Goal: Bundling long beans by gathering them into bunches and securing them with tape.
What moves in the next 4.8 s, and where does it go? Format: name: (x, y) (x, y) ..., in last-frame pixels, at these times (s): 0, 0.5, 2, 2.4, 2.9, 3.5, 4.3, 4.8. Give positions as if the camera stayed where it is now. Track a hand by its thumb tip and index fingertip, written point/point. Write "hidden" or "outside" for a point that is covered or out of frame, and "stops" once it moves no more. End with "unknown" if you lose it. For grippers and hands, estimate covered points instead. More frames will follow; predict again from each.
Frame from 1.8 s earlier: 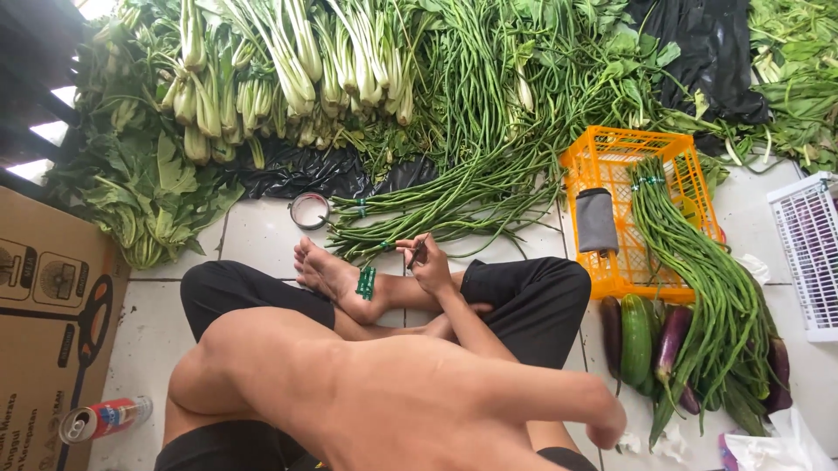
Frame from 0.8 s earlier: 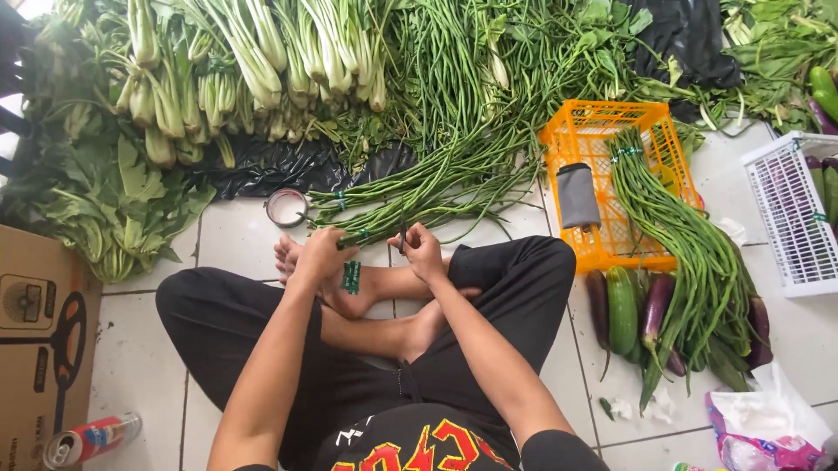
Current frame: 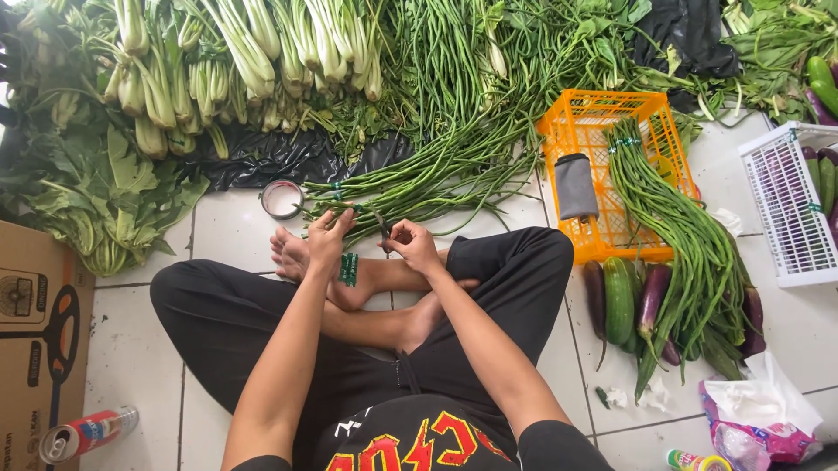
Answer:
left hand: (346, 210)/(345, 204) (334, 210)/(333, 207) (338, 212)/(343, 213) (338, 210)/(344, 214) (341, 209)/(344, 215) (348, 209)/(309, 216) (342, 211)/(337, 214) (343, 211)/(338, 216)
right hand: (384, 243)/(393, 238) (383, 245)/(386, 224) (393, 242)/(386, 216) (388, 240)/(385, 214) (381, 244)/(382, 216) (386, 249)/(386, 211) (386, 248)/(391, 220) (387, 248)/(389, 219)

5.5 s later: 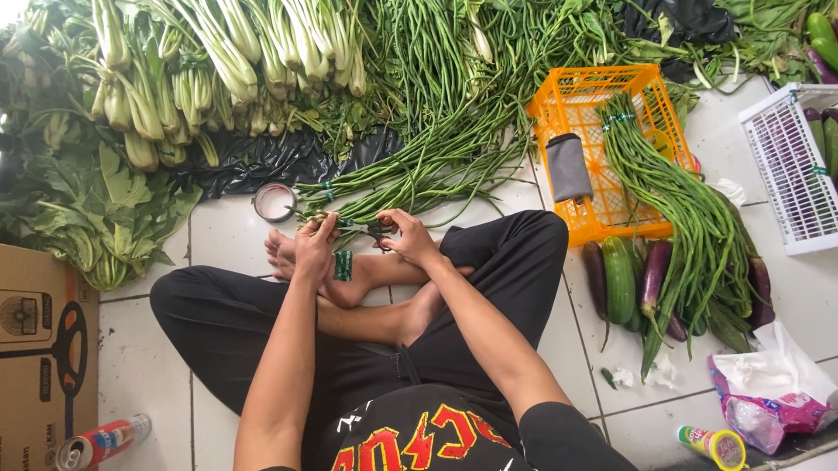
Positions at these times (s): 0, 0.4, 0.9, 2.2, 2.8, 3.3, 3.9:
small black scissors: (371, 229) (371, 230) (372, 231) (383, 213) (352, 207) (362, 219) (348, 269)
green tape piece: (343, 224) (342, 224) (339, 228) (334, 218) (343, 222) (356, 225) (337, 262)
left hand: (332, 213)/(330, 218) (330, 215)/(328, 220) (329, 219)/(328, 222) (335, 227)/(331, 219) (344, 238)/(340, 230) (326, 221)/(312, 207) (322, 229)/(319, 227)
right hand: (377, 243)/(377, 215) (379, 244)/(378, 222) (379, 243)/(376, 227) (382, 226)/(382, 210) (342, 217)/(342, 199) (357, 225)/(356, 207) (354, 279)/(346, 263)

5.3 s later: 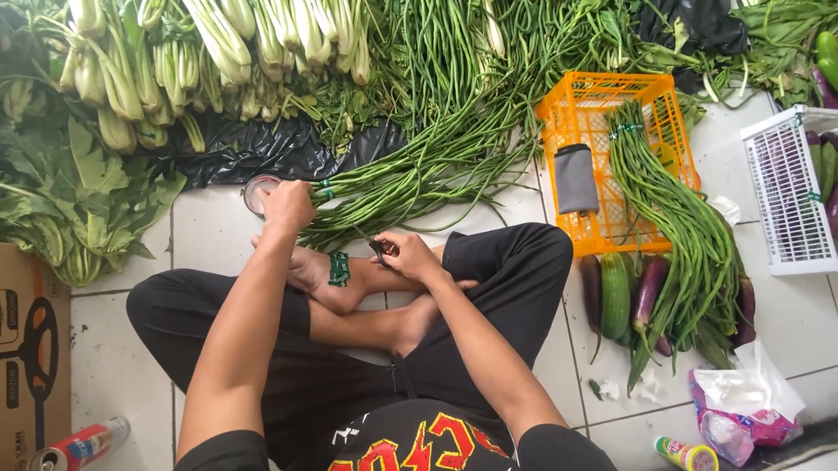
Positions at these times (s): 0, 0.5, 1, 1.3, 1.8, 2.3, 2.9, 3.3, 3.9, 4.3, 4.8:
small black scissors: (378, 247) (380, 243) (375, 245) (376, 248) (375, 229) (377, 234) (377, 211) (374, 212) (364, 206) (364, 216) (366, 230)
bunch of long beans: (397, 173) (401, 160) (392, 167) (392, 170) (406, 175) (398, 185) (390, 187) (386, 189) (388, 185) (389, 190) (383, 190)
green tape piece: (326, 191) (328, 180) (326, 181) (326, 188) (335, 197) (324, 201) (327, 204) (324, 207) (327, 209) (325, 210) (320, 207)
left hand: (307, 206)/(310, 195) (313, 195)/(306, 179) (327, 193)/(319, 185) (326, 197)/(322, 188) (331, 218)/(327, 207) (318, 214)/(312, 203) (314, 212)/(315, 204) (310, 212)/(314, 205) (310, 212)/(317, 209) (308, 212)/(313, 211) (305, 210)/(304, 209)
right hand: (379, 260)/(376, 242) (384, 257)/(377, 239) (380, 260)/(374, 242) (383, 260)/(375, 241) (383, 252)/(387, 247) (378, 248)/(384, 238) (383, 230)/(377, 203) (385, 225)/(376, 202) (367, 218)/(360, 195) (372, 225)/(364, 210) (375, 241)/(370, 223)

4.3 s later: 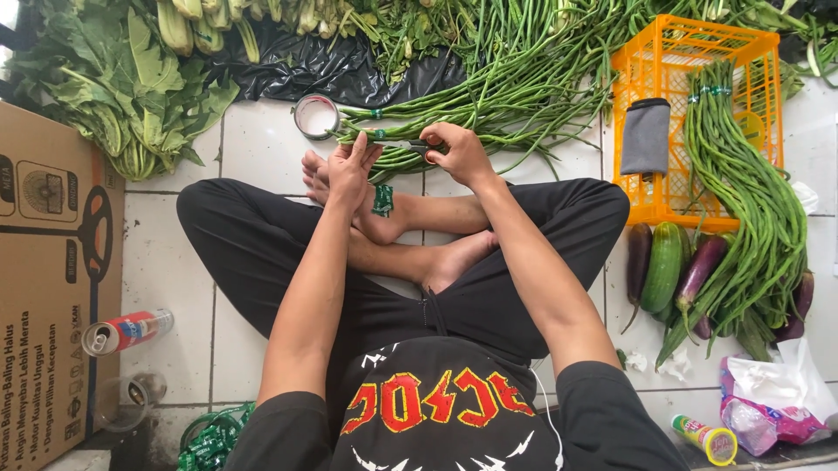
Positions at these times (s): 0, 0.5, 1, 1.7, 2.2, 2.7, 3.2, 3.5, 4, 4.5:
small black scissors: (419, 145) (420, 161) (419, 155) (421, 138) (394, 119) (385, 119) (388, 111) (393, 113) (400, 108) (392, 123)
bunch of long beans: (452, 119) (446, 118) (445, 128) (466, 115) (475, 118) (480, 112) (481, 107) (479, 106) (466, 99) (469, 116)
left hand: (361, 135)/(365, 135) (358, 132)/(357, 131) (361, 129)/(360, 128) (372, 134)/(365, 123) (403, 153)/(403, 144) (398, 163)/(405, 158) (385, 156)/(390, 163) (374, 150)/(381, 161) (370, 150)/(374, 164) (378, 146)/(379, 157)
right hand: (425, 157)/(420, 139) (427, 174)/(425, 154) (424, 167)/(417, 147) (424, 160)/(423, 127) (397, 136)/(381, 104) (393, 136)/(387, 132) (399, 135)/(376, 116) (391, 136)/(376, 117) (397, 133)/(397, 120) (395, 129)/(390, 109)

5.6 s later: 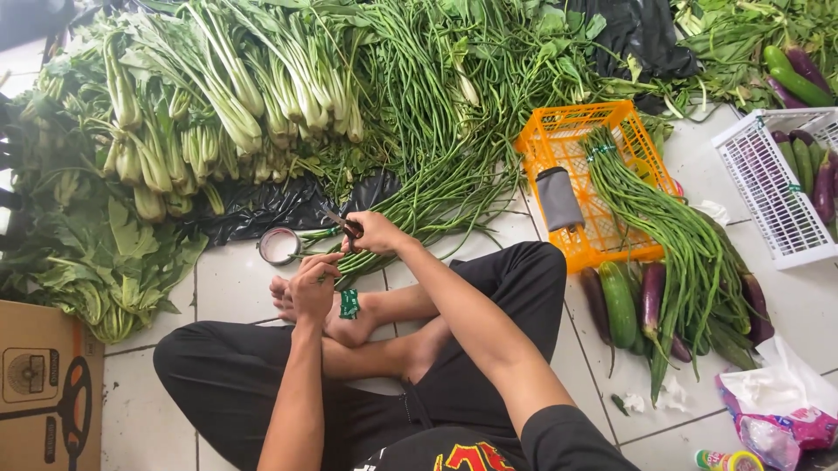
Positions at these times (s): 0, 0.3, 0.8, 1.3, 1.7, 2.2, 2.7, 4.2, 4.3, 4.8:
small black scissors: (347, 226) (350, 226) (362, 232) (381, 261) (380, 268) (376, 274) (377, 274) (352, 288) (351, 292) (369, 295)
bunch of long beans: (406, 216) (405, 220) (394, 217) (382, 231) stops
green tape piece: hidden hidden (344, 248) (359, 274) (359, 281) (358, 288) (357, 292) (350, 298) (350, 303) hidden
left hand: (334, 265)/(339, 277) (336, 263)/(340, 273) (320, 263)/(311, 256) (355, 284)/(351, 274) (358, 288)/(354, 283) (360, 301)/(353, 292) (352, 304)/(349, 293) (334, 303)/(326, 289) (325, 301)/(322, 288) (316, 245)/(313, 238)
right hand: (341, 254)/(348, 241) (342, 249)/(348, 238) (346, 249)/(356, 241) (363, 271)/(374, 264) (361, 278)/(373, 268) (361, 288)/(370, 276) (362, 290)/(371, 275) (351, 300)/(357, 288) (352, 302)/(358, 288) (359, 305)/(368, 290)

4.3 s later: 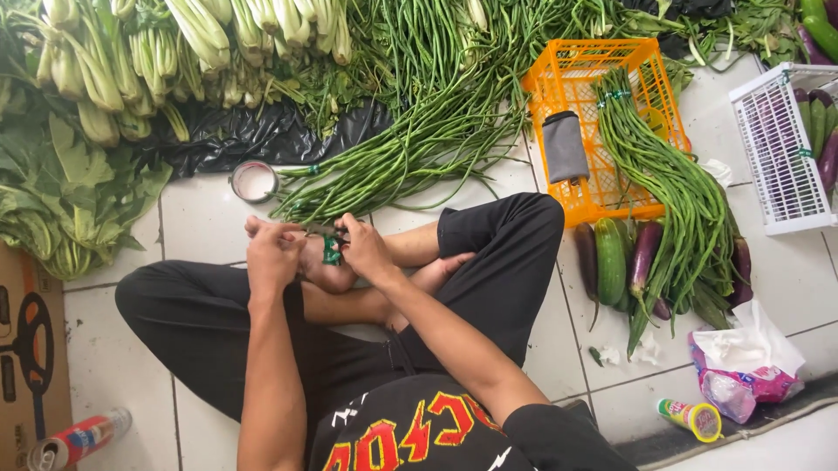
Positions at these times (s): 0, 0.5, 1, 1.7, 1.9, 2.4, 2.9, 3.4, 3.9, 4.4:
small black scissors: (333, 234) (353, 239) (374, 225) (382, 221) (382, 222) (351, 209) (326, 182) (384, 191) (398, 207) (399, 209)
left hand: (304, 242)/(301, 228) (295, 179)/(293, 171) (305, 218)/(298, 202) (296, 216)/(297, 212) (292, 214)/(294, 211) (297, 206)/(297, 205) (297, 207)/(296, 208) (325, 233)/(328, 228) (334, 244)/(335, 243) (336, 239)/(337, 239)
right hand: (334, 245)/(340, 231) (341, 249)/(352, 233) (361, 240)/(363, 220) (364, 234)/(368, 215) (364, 234)/(369, 216) (334, 215)/(340, 206) (303, 184)/(313, 175) (364, 197)/(370, 186) (379, 213)/(384, 201) (380, 213)/(386, 203)

